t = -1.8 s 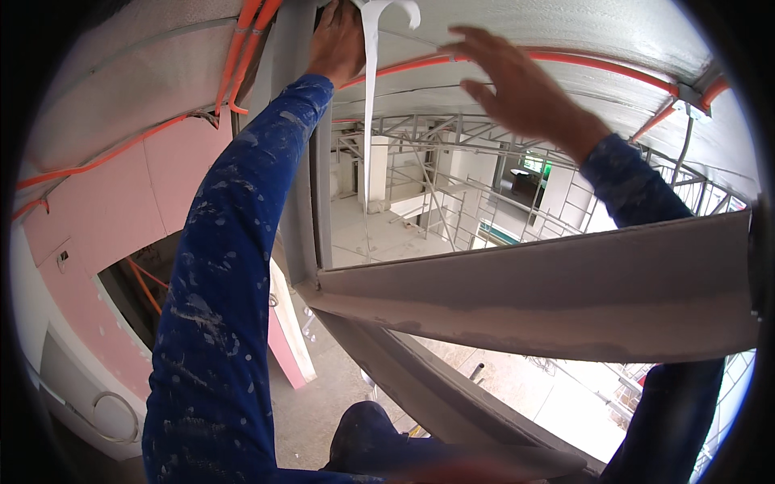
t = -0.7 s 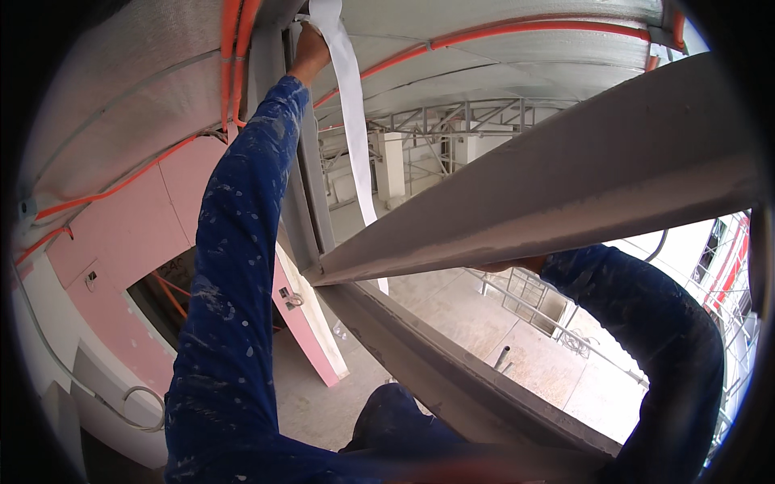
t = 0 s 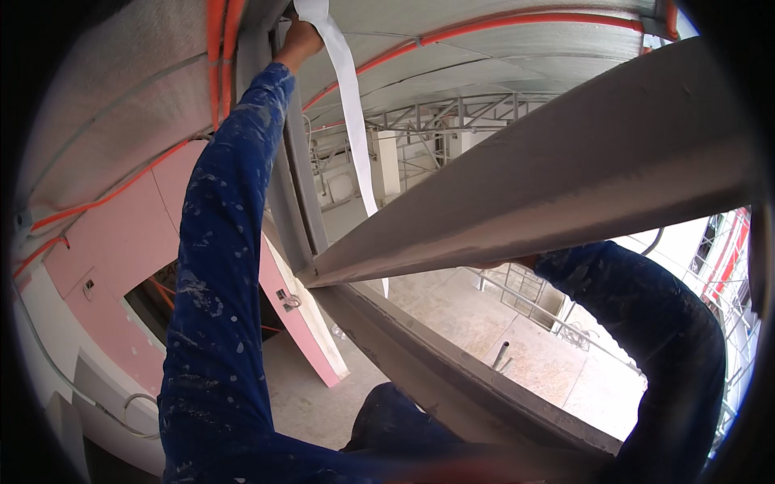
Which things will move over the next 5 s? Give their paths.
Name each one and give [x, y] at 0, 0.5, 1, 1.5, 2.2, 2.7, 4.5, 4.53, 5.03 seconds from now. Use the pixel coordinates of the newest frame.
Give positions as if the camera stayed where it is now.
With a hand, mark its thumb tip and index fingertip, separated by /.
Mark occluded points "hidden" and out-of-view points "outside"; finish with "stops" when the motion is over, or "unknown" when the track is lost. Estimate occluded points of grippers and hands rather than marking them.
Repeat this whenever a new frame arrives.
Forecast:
long strip of foil tape with white backing paper: [356, 131] [348, 121] [342, 119] [336, 113] [326, 118] [329, 113] [341, 99] [341, 99] [369, 96]
left hand: [332, 28]/[322, 18] [327, 35]/[323, 14] [324, 20]/[319, 3] [317, 14]/[316, 7] outside/[307, 3] [299, 4]/[306, 5] [329, 29]/outside [328, 30]/outside [310, 27]/outside
right hand: [418, 262]/[405, 240] [424, 247]/[408, 227] [425, 248]/[408, 225] unknown

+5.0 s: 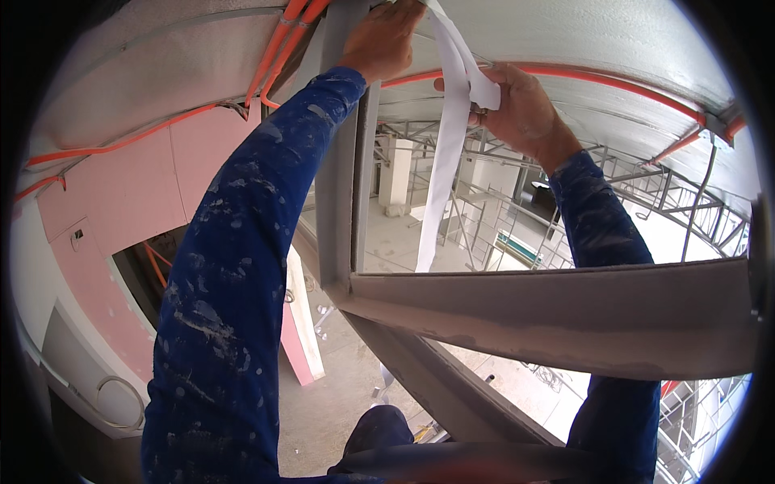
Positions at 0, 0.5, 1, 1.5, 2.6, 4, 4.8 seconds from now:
long strip of foil tape with white backing paper: [451, 136] [475, 178] [456, 163] [505, 142] [510, 145] [455, 187] [501, 173]
left hand: [401, 35]/[414, 1] [410, 23]/[419, 11] [419, 9]/[419, 10] [411, 13]/outside [409, 13]/outside outside/[395, 2] outside
right hand: [487, 67]/[456, 71] [519, 109]/[491, 116] [506, 83]/[477, 92] [568, 41]/[540, 38] [596, 7]/[546, 5] [483, 147]/[466, 150] [542, 107]/[519, 108]

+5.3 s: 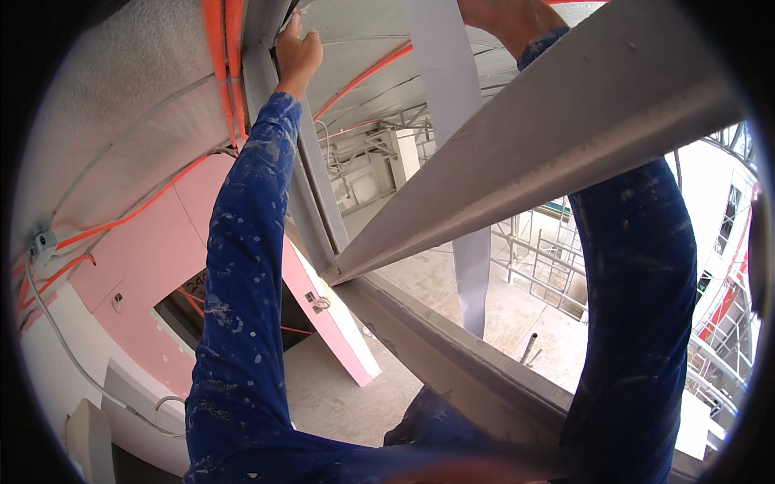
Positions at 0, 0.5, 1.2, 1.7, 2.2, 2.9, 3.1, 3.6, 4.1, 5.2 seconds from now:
long strip of foil tape with white backing paper: [453, 103] [467, 106] [382, 135] [385, 110] [382, 93] [413, 91] [408, 94] [434, 53] [459, 49] [399, 182]
left hand: [313, 32]/[298, 13] [312, 43]/[307, 20] [309, 18]/[330, 14] [326, 5]/outside [334, 13]/[341, 8] [301, 47]/[305, 14] [303, 49]/[307, 14] [306, 47]/[304, 15] [315, 50]/[317, 40] [316, 59]/[319, 54]
right hand: outside outside [382, 14]/[378, 15] [374, 16]/[366, 6] [370, 15]/outside outside outside outside outside [393, 134]/[381, 134]

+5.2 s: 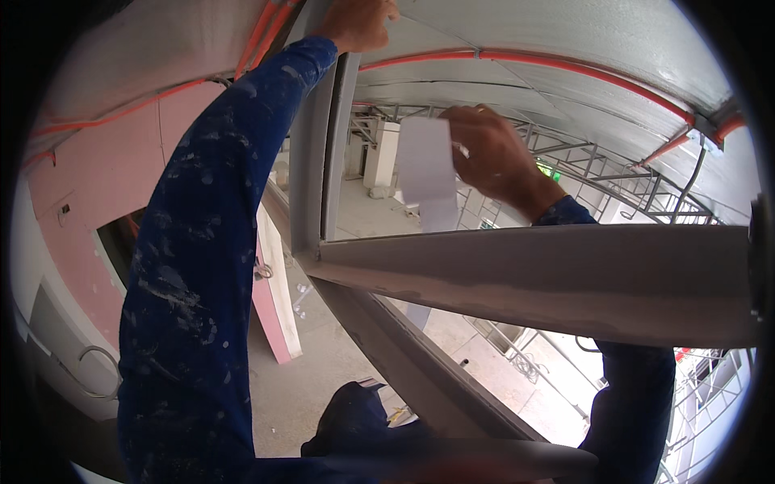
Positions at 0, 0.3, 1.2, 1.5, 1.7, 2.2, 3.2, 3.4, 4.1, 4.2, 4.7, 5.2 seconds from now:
long strip of foil tape with white backing paper: [434, 194] [407, 193] [408, 193] [407, 191] [406, 190] [406, 193] [415, 194] [419, 195] [424, 195] stops
left hand: [384, 23]/[390, 19] outside outside outside outside outside [417, 13]/outside outside outside [406, 4]/outside outside outside
right hand: [449, 140]/[436, 135] [424, 140]/[408, 136] [434, 136]/[419, 129] [432, 134]/[417, 127] [432, 135]/[420, 130] [432, 137]/[421, 133] [445, 135]/[430, 132] [450, 139]/[435, 134] [453, 144]/[440, 140] [452, 144]/[439, 140] [451, 151]/[438, 146] [453, 154]/[441, 149]

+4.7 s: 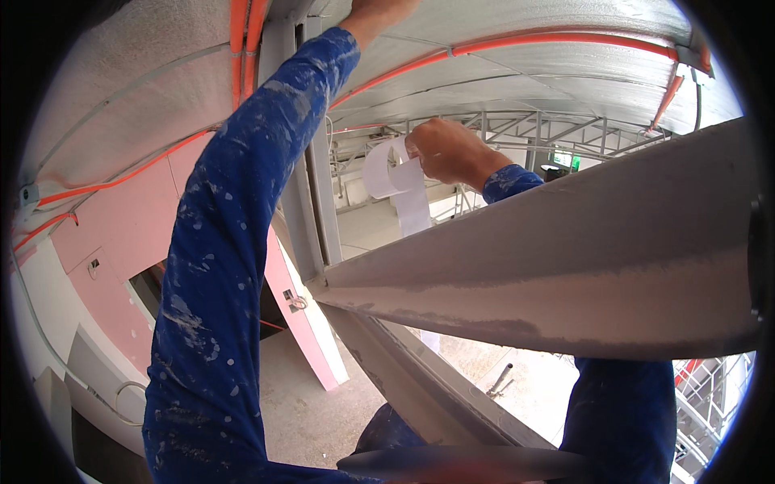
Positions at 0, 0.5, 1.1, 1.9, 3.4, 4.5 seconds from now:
long strip of foil tape with white backing paper: [412, 209] [416, 210] [412, 204] [401, 201] [444, 295] [518, 363]
left hand: outside [377, 1]/outside outside [439, 101]/[433, 76] [415, 187]/[415, 240] [433, 224]/[450, 258]
right hand: [429, 156]/[417, 154] [434, 159]/[422, 157] [430, 156]/[420, 154] [417, 154]/[403, 150] [449, 215]/[450, 205] [544, 355]/[548, 349]

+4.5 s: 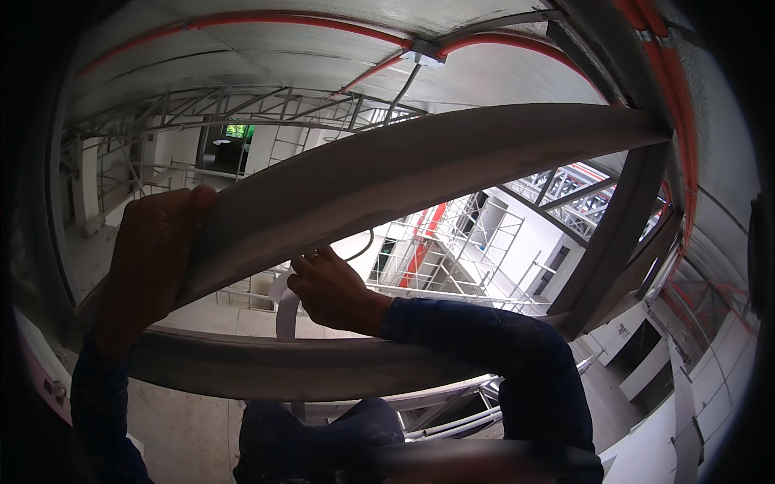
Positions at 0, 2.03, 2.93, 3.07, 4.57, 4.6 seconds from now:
long strip of foil tape with white backing paper: [287, 309] [315, 253] [317, 240] [297, 237] [244, 260] [243, 262]
left hand: [211, 188]/[207, 230] [308, 183]/[279, 197] [283, 119]/[280, 135] [265, 102]/[262, 110] [255, 82]/[240, 73] [251, 82]/[236, 73]
right hand: [304, 291]/[304, 284] [332, 167]/[334, 163] [351, 144]/[353, 133] [337, 131]/[337, 119] [283, 45]/[261, 57] [281, 43]/[259, 57]

